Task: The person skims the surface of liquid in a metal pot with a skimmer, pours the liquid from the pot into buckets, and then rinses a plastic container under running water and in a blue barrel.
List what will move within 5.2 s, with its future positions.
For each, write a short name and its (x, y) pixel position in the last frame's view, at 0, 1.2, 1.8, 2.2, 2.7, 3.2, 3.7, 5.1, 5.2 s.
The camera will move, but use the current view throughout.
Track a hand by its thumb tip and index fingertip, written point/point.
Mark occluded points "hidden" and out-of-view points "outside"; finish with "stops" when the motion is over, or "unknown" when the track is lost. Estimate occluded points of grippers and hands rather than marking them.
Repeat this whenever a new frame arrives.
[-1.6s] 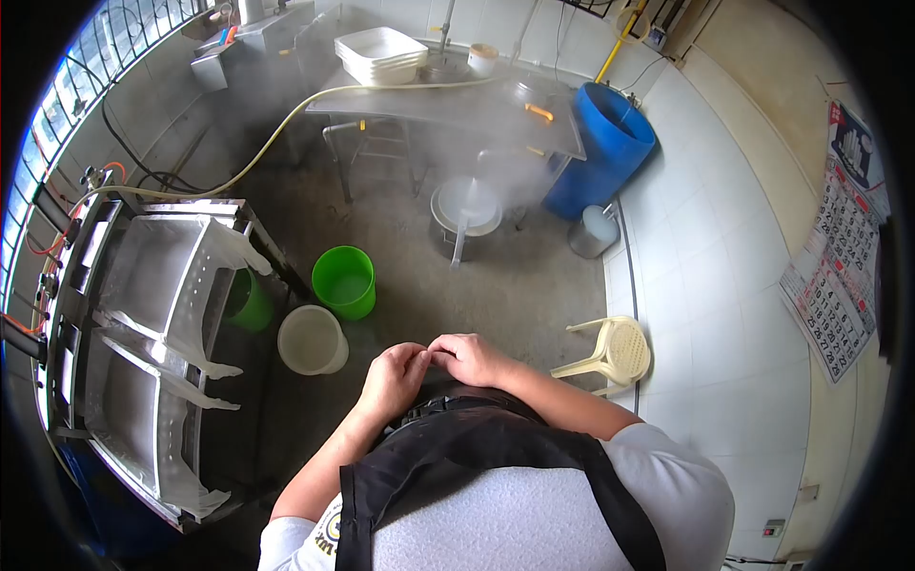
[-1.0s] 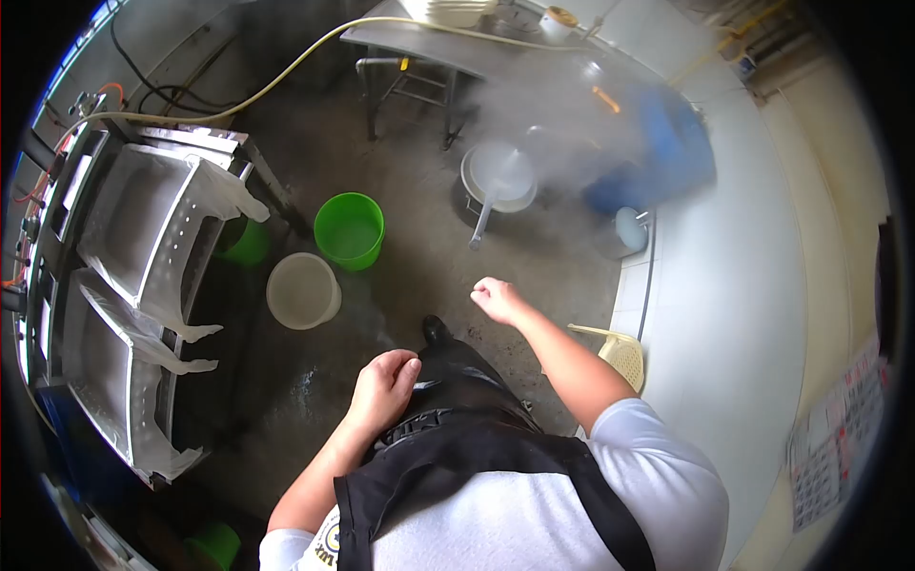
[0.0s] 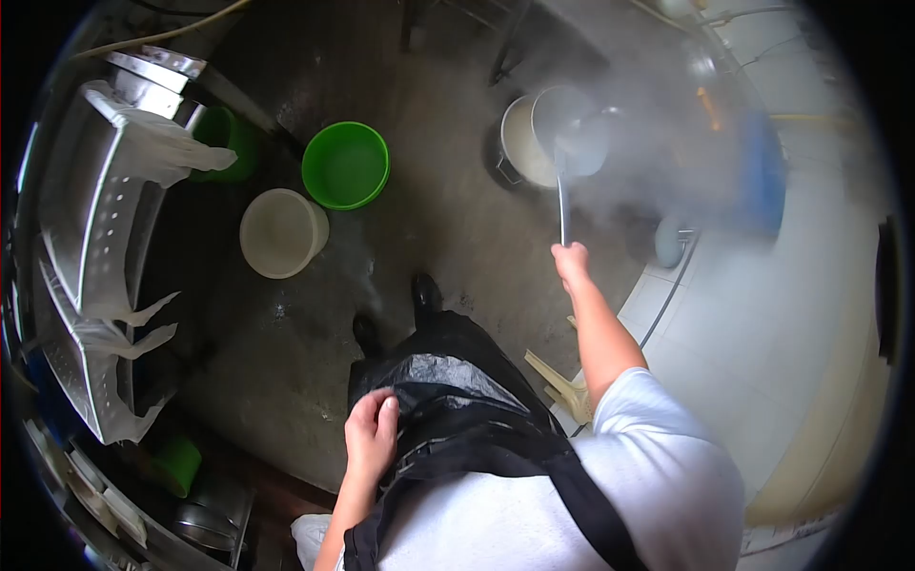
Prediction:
long-handled mesh skimmer: (569, 137) (599, 179) (579, 170) (596, 179) (599, 174) (607, 170) (614, 181) (591, 172) (591, 180)
left hand: (391, 402)/(391, 395) (367, 459)/(363, 443) (369, 455)/(365, 439) (364, 454)/(360, 438) (356, 455)/(354, 440) (359, 459)/(356, 444) (365, 469)/(361, 452) (353, 471)/(349, 454) (353, 471)/(348, 454)
right hand: (555, 247)/(559, 252) (608, 248)/(618, 253) (604, 256)/(612, 261) (602, 254)/(609, 260) (600, 254)/(607, 258) (599, 255)/(605, 260) (607, 256)/(612, 260) (593, 253)/(599, 259) (592, 258)/(599, 263)

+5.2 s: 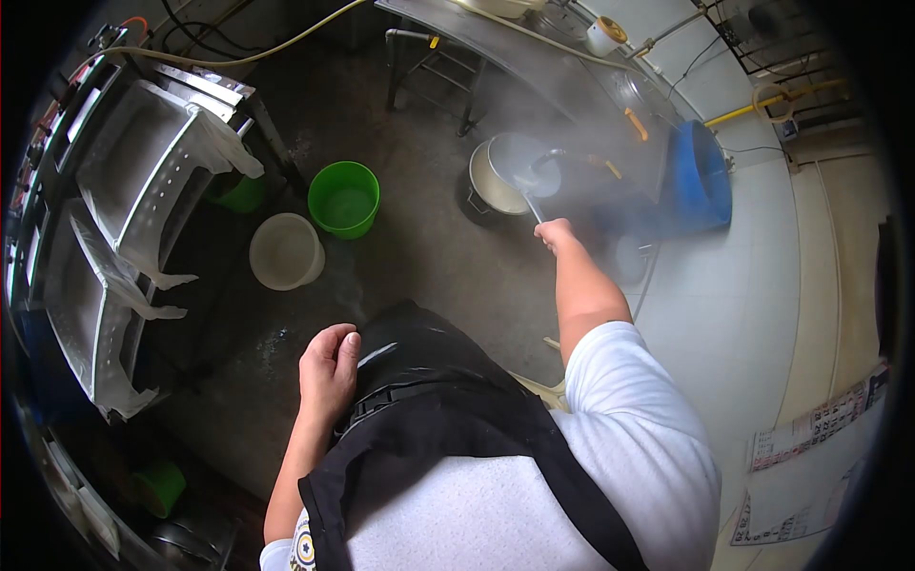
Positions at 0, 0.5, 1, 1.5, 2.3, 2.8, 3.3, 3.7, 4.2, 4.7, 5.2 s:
long-handled mesh skimmer: (525, 168) (546, 174) (531, 170) (524, 170) (546, 171) (542, 168) (534, 179) (557, 179) (543, 171) (549, 173) (552, 176)
left hand: (355, 337)/(351, 332) (354, 330)/(351, 327) (360, 325)/(356, 321) (361, 333)/(357, 328) (367, 334)/(363, 329) (377, 326)/(372, 322) (376, 322)/(371, 318) (376, 321)/(371, 317) (378, 315)/(372, 310) stops
right hand: (538, 233)/(544, 234) (548, 231)/(551, 232) (544, 229)/(552, 228) (541, 233)/(546, 236) (551, 232)/(556, 233) (551, 233)/(558, 237) (547, 245)/(555, 246) (551, 213)/(551, 216) (554, 220)/(550, 218) (559, 224)/(557, 227) (561, 223)/(561, 226)

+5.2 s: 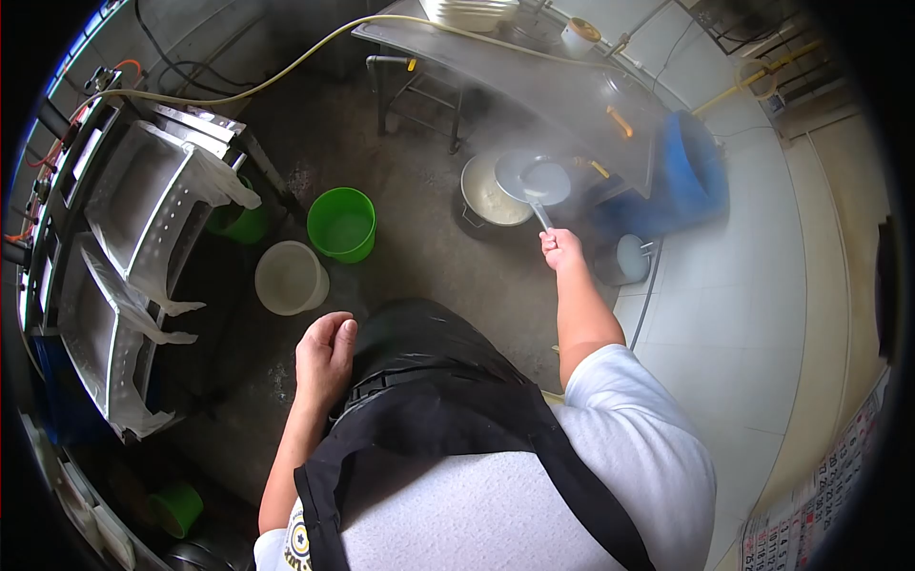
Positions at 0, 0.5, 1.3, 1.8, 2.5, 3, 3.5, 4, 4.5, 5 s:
long-handled mesh skimmer: (533, 181) (521, 175) (533, 182) (515, 176) (529, 186) (513, 177) (523, 188) (534, 181) (515, 177) (514, 180)
left hand: (351, 324)/(348, 320) (354, 320)/(351, 316) (356, 317)/(352, 313) (357, 314)/(354, 311) (358, 314)/(354, 311) (362, 312)/(358, 309) (359, 314)/(356, 311) (364, 313)/(360, 310) stops

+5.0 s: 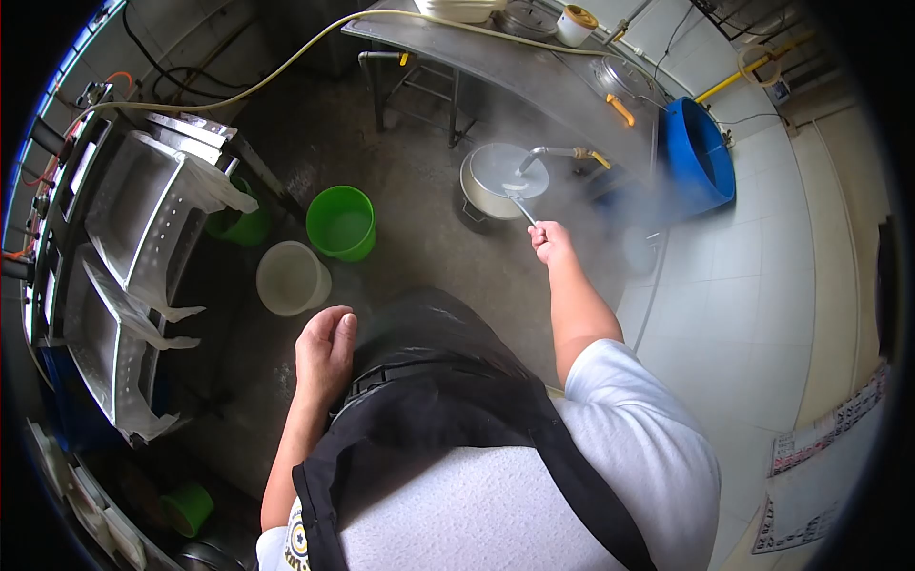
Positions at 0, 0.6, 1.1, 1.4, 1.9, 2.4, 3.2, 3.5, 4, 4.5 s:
long-handled mesh skimmer: (509, 174) (523, 170) (519, 169) (516, 172) (506, 159) (531, 153) (548, 149) (534, 144) (389, 271) (264, 471)
left hand: (351, 318)/(348, 314) (353, 321)/(352, 316) (355, 313)/(357, 310) (363, 301)/(363, 300) (379, 273)/(376, 271) (492, 229)/(482, 236) (545, 205)/(544, 212) (537, 210)/(535, 219) (367, 389)/(362, 394) (340, 506)/(343, 508)
right hand: (535, 222)/(535, 224) (557, 220)/(555, 224) (558, 221)/(557, 225) (550, 223)/(550, 226) (536, 217)/(536, 218) (545, 218)/(545, 219) (601, 163)/(604, 154) (592, 232)/(592, 232) (524, 314)/(524, 308) (389, 348)/(389, 334)

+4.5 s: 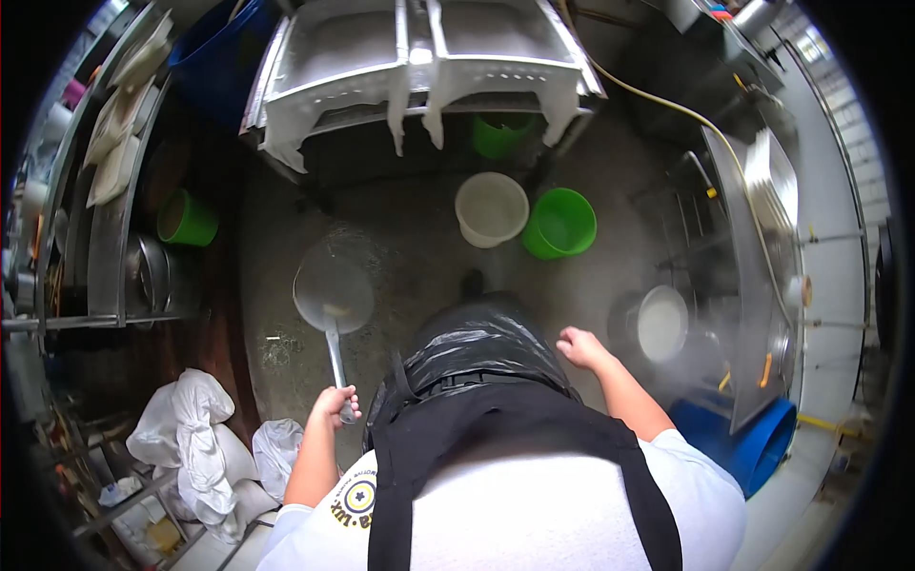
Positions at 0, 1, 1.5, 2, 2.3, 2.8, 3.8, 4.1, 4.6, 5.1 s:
long-handled mesh skimmer: (333, 293) (322, 218) (350, 225) (381, 232) (448, 266) (676, 330) (732, 361) stops
left hand: (353, 388)/(352, 391) (316, 258)/(321, 262) (250, 278)/(243, 280) (308, 222)/(297, 220) (366, 243)/(363, 235) (594, 315)/(585, 322) (697, 375)/(691, 379) (704, 391)/(698, 394) (702, 406)/(698, 409) (700, 403)/(696, 406)
right hand: (560, 344)/(563, 335) (520, 203)/(526, 210) (461, 260)/(463, 262) (480, 409)/(480, 413) (448, 485)/(442, 489) (516, 500)/(508, 500) (710, 417)/(714, 415) (724, 380)/(726, 380) (730, 388)/(732, 381) (725, 410)/(736, 403)

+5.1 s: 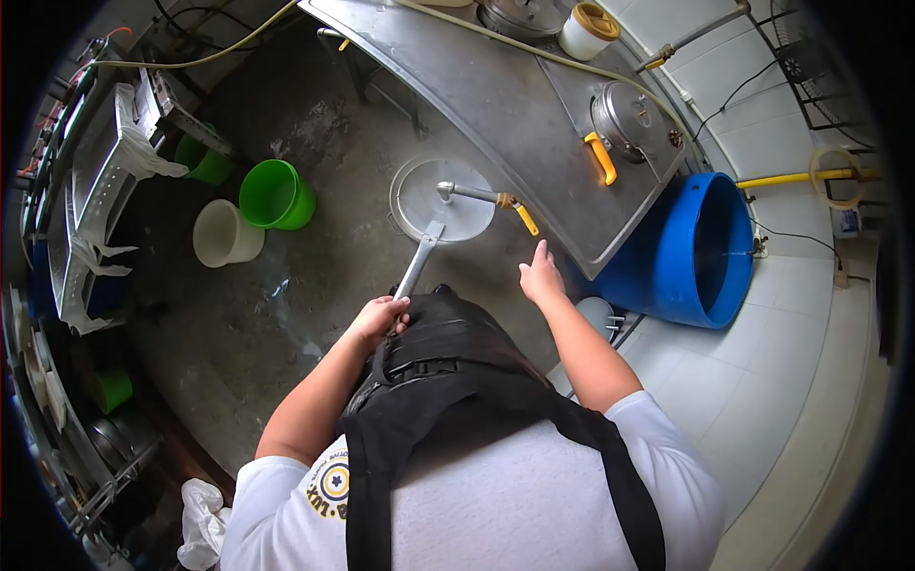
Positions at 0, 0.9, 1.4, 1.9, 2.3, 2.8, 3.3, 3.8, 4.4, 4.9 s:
long-handled mesh skimmer: (445, 203) (436, 196) (449, 189) (494, 172) (478, 168) (415, 204) (280, 321) (195, 384) (176, 414) (168, 372)
left hand: (408, 301)/(404, 307) (387, 288)/(383, 294) (395, 286)/(390, 297) (469, 287)/(469, 297) (483, 283)/(482, 289) (424, 328)/(423, 331) (307, 418)/(310, 422) (240, 439)/(245, 441) (190, 429)/(189, 430) (138, 315)/(144, 311)
right hand: (523, 266)/(547, 241) (525, 245)/(546, 238) (515, 243)/(543, 232) (543, 196)/(535, 196) (658, 73)/(659, 78) (653, 55)/(647, 52) (376, 352)/(375, 337) (335, 309)/(341, 298) (195, 253)/(202, 251) (236, 365)/(242, 369)

